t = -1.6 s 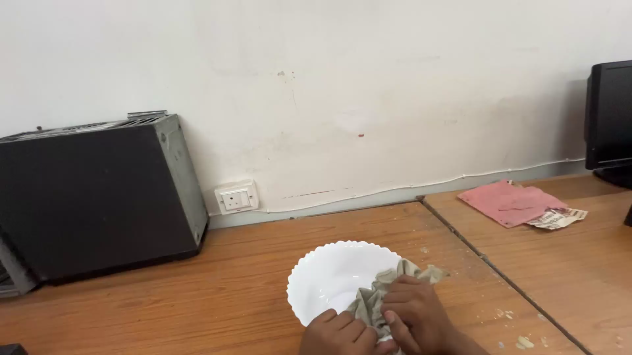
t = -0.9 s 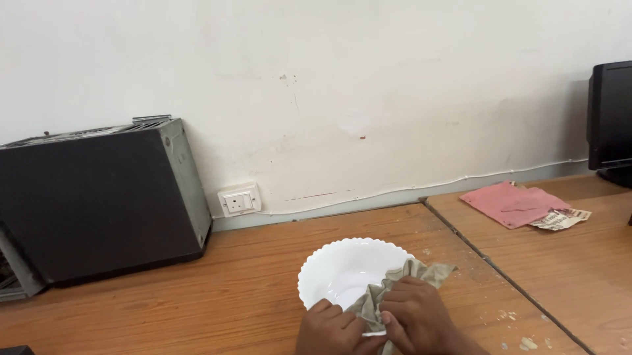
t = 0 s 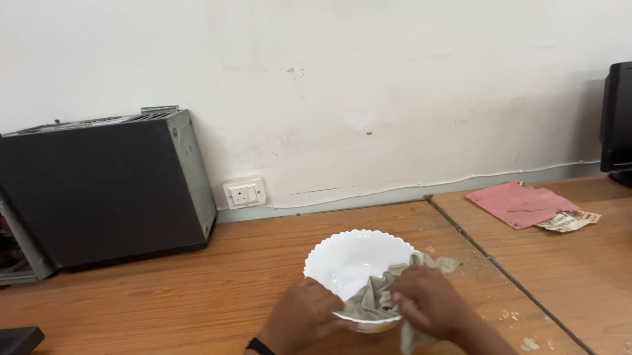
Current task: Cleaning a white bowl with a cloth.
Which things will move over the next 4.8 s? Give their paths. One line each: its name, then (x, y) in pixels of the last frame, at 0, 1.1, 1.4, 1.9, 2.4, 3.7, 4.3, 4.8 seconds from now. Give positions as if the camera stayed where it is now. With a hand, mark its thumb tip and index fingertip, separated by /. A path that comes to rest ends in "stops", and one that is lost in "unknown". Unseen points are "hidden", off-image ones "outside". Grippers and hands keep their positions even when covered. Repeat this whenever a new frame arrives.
white scalloped bowl: (362, 279) (370, 284) (372, 278) (387, 285) (387, 282) (391, 296) (399, 304) (395, 299)
grey-green cloth: (395, 292) (362, 277) (355, 274) (370, 309) (373, 278) (412, 319) (375, 324) (428, 319)
left hand: (353, 329)/(334, 313) (318, 294)/(314, 250) (322, 294)/(315, 253) (332, 293)/(335, 262) (336, 289)/(338, 262) (335, 295)/(332, 260) (340, 304)/(339, 264) (335, 305)/(352, 282)

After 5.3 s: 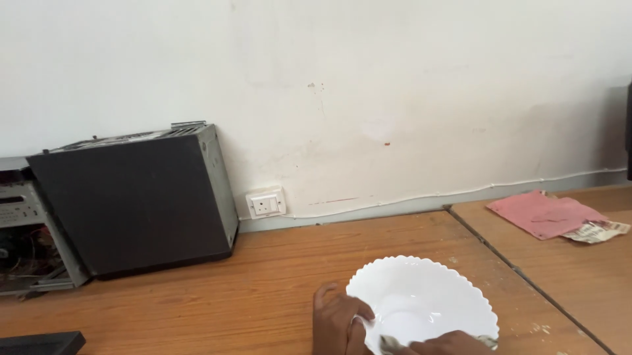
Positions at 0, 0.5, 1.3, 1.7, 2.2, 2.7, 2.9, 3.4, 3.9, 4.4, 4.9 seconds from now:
white scalloped bowl: (421, 310) (410, 297) (399, 296) (399, 294) (397, 295) (398, 293) (393, 294) (403, 292) (399, 295) (398, 300) (395, 303)
grey-green cloth: (434, 344) (458, 303) (443, 308) (435, 309) (438, 308) (435, 310) (433, 308) (436, 306) (429, 306) (433, 308) (434, 311)
left hand: (358, 325)/(369, 320) (369, 315)/(359, 320) (376, 341)/(356, 326) (386, 344)/(368, 324) (396, 340)/(393, 334) (409, 343)/(384, 336) (394, 341)/(385, 338) (405, 344)/(383, 335) (388, 344)/(377, 341) (381, 346)/(356, 329) (381, 350)/(360, 338)
right hand: outside/(406, 345) (456, 343)/(460, 334) (437, 342)/(446, 334) (431, 343)/(436, 336) (433, 341)/(439, 332) (417, 339)/(421, 331) (425, 340)/(434, 330) (422, 336)/(426, 328) (417, 340)/(418, 330) (418, 336)/(422, 334) (426, 343)/(427, 336)

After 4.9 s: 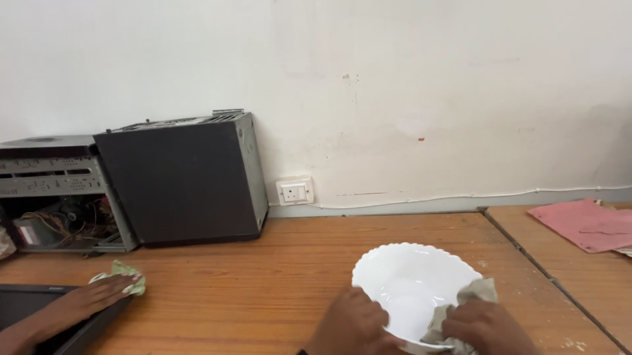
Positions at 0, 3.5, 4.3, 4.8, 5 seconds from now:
white scalloped bowl: (419, 298) (431, 305) (426, 287) (406, 290) (406, 291)
grey-green cloth: (461, 312) (491, 308) (469, 273) (446, 258) (448, 260)
left hand: (400, 341)/(380, 327) (405, 336)/(402, 335) (388, 300)/(375, 268) (357, 274)/(356, 260) (356, 274)/(355, 259)
right hand: (449, 343)/(451, 336) (484, 306)/(496, 301) (475, 272)/(473, 246) (456, 269)/(452, 240) (455, 269)/(453, 242)

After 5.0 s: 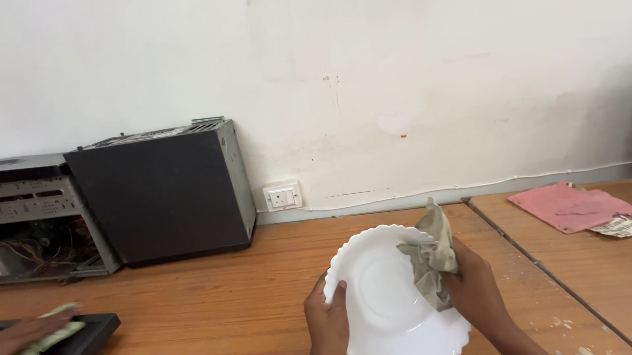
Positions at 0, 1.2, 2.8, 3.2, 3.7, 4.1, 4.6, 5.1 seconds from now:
white scalloped bowl: (394, 294) (384, 284) (397, 290) stops
grey-green cloth: (433, 258) (427, 263) (458, 306) (446, 302) (443, 297) (457, 289) (452, 294) (458, 290)
left hand: (343, 282)/(341, 267) (337, 281)/(337, 263) (346, 313)/(356, 280) (344, 307)/(357, 279) (377, 317)/(368, 324) (389, 342)/(380, 344) (390, 338)/(387, 338) (389, 339)/(385, 340)
right hand: (440, 268)/(436, 240) (435, 274)/(430, 244) (456, 338)/(443, 322) (443, 342)/(431, 328) (452, 328)/(437, 312) (451, 331)/(441, 284) (440, 337)/(444, 332) (458, 279)/(456, 276)

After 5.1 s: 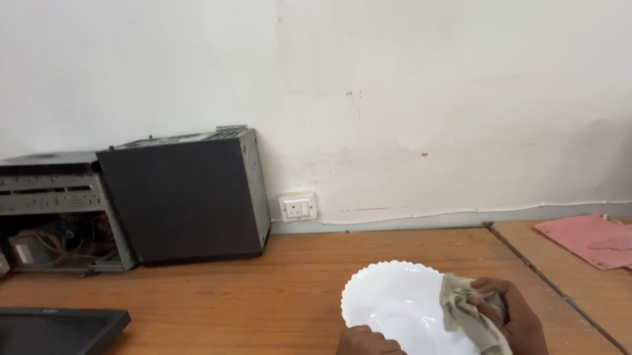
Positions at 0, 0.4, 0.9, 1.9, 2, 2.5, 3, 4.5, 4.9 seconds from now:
white scalloped bowl: (405, 311) (399, 311) (412, 307) (412, 314) (412, 311) (412, 311) (423, 316) (423, 315) (405, 314)
grey-green cloth: (470, 312) (466, 318) (461, 304) (482, 323) (479, 319) (473, 316) (471, 316) (477, 316) (483, 318)
left hand: outside outside outside/(379, 347) outside outside outside outside/(384, 350) outside/(381, 343) outside
right hand: (471, 300)/(469, 297) outside/(442, 353) (467, 310)/(464, 326) (447, 344)/(450, 351) (451, 342)/(455, 348) (451, 330)/(449, 340) (481, 316)/(482, 338) (486, 316)/(481, 337) (445, 352)/outside

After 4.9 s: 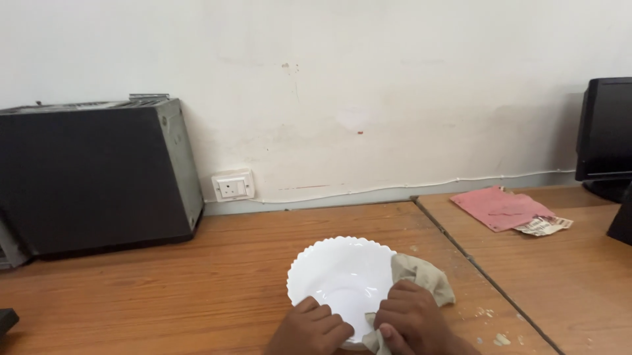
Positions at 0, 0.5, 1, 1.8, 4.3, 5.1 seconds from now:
white scalloped bowl: (347, 290) (349, 283) (347, 284) (348, 289) (359, 305) (361, 310)
grey-green cloth: (415, 288) (389, 276) (395, 275) (391, 283) hidden (451, 274)
left hand: (351, 338)/(339, 334) (353, 335)/(325, 321) (344, 341)/(322, 316) (348, 348)/(323, 329) (293, 286)/(311, 287) (298, 285)/(320, 285)
right hand: (380, 323)/(388, 327) (403, 283)/(394, 293) (404, 286)/(393, 284) (404, 280)/(395, 290) unknown

